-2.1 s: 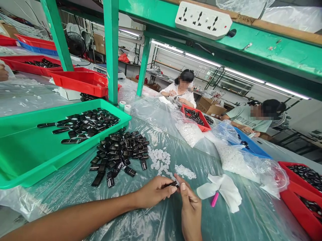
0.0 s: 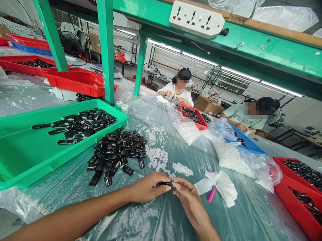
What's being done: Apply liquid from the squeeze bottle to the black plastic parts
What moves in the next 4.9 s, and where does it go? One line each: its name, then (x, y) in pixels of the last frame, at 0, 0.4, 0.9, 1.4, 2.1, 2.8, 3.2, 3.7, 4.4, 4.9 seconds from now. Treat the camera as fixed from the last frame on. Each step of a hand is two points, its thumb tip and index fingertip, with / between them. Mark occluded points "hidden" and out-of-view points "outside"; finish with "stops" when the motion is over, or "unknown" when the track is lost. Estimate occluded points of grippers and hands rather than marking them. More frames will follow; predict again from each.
black plastic part: (167, 184) (167, 188) (166, 185) (112, 118) hidden hidden hidden hidden hidden hidden
crumpled white tissue: (224, 186) (224, 186) (224, 186) (224, 186) (224, 186) (224, 179) (226, 179) (225, 179) (227, 183) (229, 187)
left hand: (175, 187)/(174, 195) (175, 192)/(173, 200) (174, 191)/(173, 200) (117, 124)/(116, 115) (212, 191)/(213, 190) (244, 204)/(241, 196) (241, 190)/(238, 185) (241, 183)/(237, 179) unknown
right hand: (177, 184)/(175, 179) (176, 187)/(173, 184) (178, 182)/(176, 182) (183, 186)/(182, 187) (230, 174)/(231, 165) (235, 185)/(242, 178) (228, 183)/(233, 175) (229, 183)/(232, 177) (239, 191)/(247, 176) (260, 191)/(263, 181)

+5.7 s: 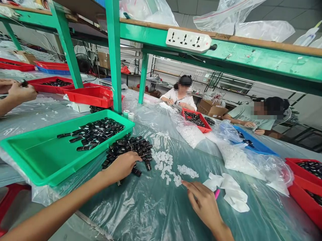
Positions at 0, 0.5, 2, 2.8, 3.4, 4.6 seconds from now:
translucent squeeze bottle: (210, 185) (210, 185) hidden (201, 176) (201, 180) (194, 187)
black plastic part: hidden hidden (133, 164) (162, 162) (172, 170) (173, 182)
left hand: (134, 162)/(142, 162) (145, 166)/(152, 169) (138, 166)/(143, 164) (162, 158)/(165, 159) (173, 169)/(173, 166) (173, 186)/(181, 182)
right hand: (190, 188)/(180, 181) (222, 187)/(215, 178) unknown

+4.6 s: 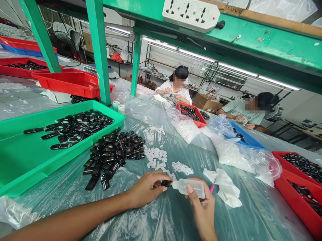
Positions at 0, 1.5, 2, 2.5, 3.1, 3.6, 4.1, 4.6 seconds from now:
left hand: (167, 188)/(175, 183) (169, 191)/(171, 187) stops
right hand: (189, 185)/(190, 184) (187, 189)/(189, 187) (187, 189)/(188, 186) (187, 188)/(188, 185) (187, 188)/(188, 186) (187, 188)/(187, 185) (196, 181)/(189, 180) (190, 186)/(189, 183)

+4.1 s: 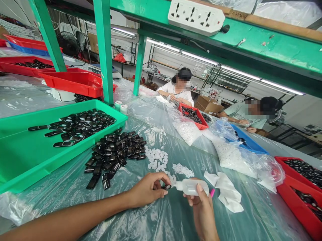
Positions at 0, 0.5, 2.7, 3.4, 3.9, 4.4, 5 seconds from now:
left hand: (169, 192)/(171, 188) (169, 194)/(170, 187) (173, 194)/(175, 192) (170, 188)/(173, 183) stops
right hand: (197, 183)/(190, 182) (191, 189)/(190, 186) (189, 190)/(191, 185) (200, 187)/(190, 180) (194, 184)/(186, 182) (190, 188)/(185, 184) (190, 188)/(186, 184)

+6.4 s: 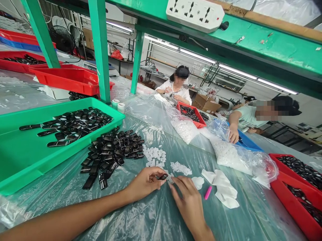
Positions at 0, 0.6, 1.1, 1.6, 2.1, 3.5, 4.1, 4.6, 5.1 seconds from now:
black plastic part: (163, 177) (163, 177) (163, 177) (163, 177) (164, 179) (166, 184) (169, 185) (165, 184) (164, 181)
small white plastic insert: hidden hidden (175, 185) (180, 182) (180, 180) hidden hidden hidden hidden
left hand: (168, 181)/(169, 179) (168, 181)/(169, 179) (167, 180)/(169, 178) (168, 182)/(169, 179) (169, 183)/(169, 181) (168, 188)/(174, 181) (169, 188)/(173, 177) (169, 186)/(169, 182) (168, 184)/(169, 179)
right hand: (174, 187)/(170, 180) (172, 184)/(169, 182) (176, 190)/(173, 182) (182, 183)/(179, 177) (183, 183)/(180, 178) (174, 190)/(173, 182) (178, 189)/(174, 178) (195, 181)/(207, 166) (196, 182)/(207, 163)

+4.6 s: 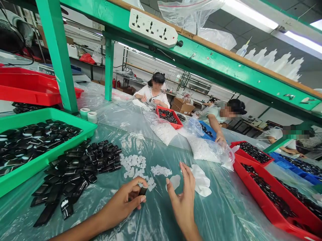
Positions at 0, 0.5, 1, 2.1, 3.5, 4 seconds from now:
left hand: (146, 193)/(147, 189) (145, 191)/(147, 186) (145, 192)/(147, 186) (145, 201)/(149, 195) (147, 203)/(148, 204) (148, 201)/(146, 207)
right hand: (171, 181)/(180, 164) (174, 182)/(181, 162) (177, 178)/(187, 163) (160, 182)/(155, 183) (151, 194)/(150, 189) (151, 194)/(149, 188)

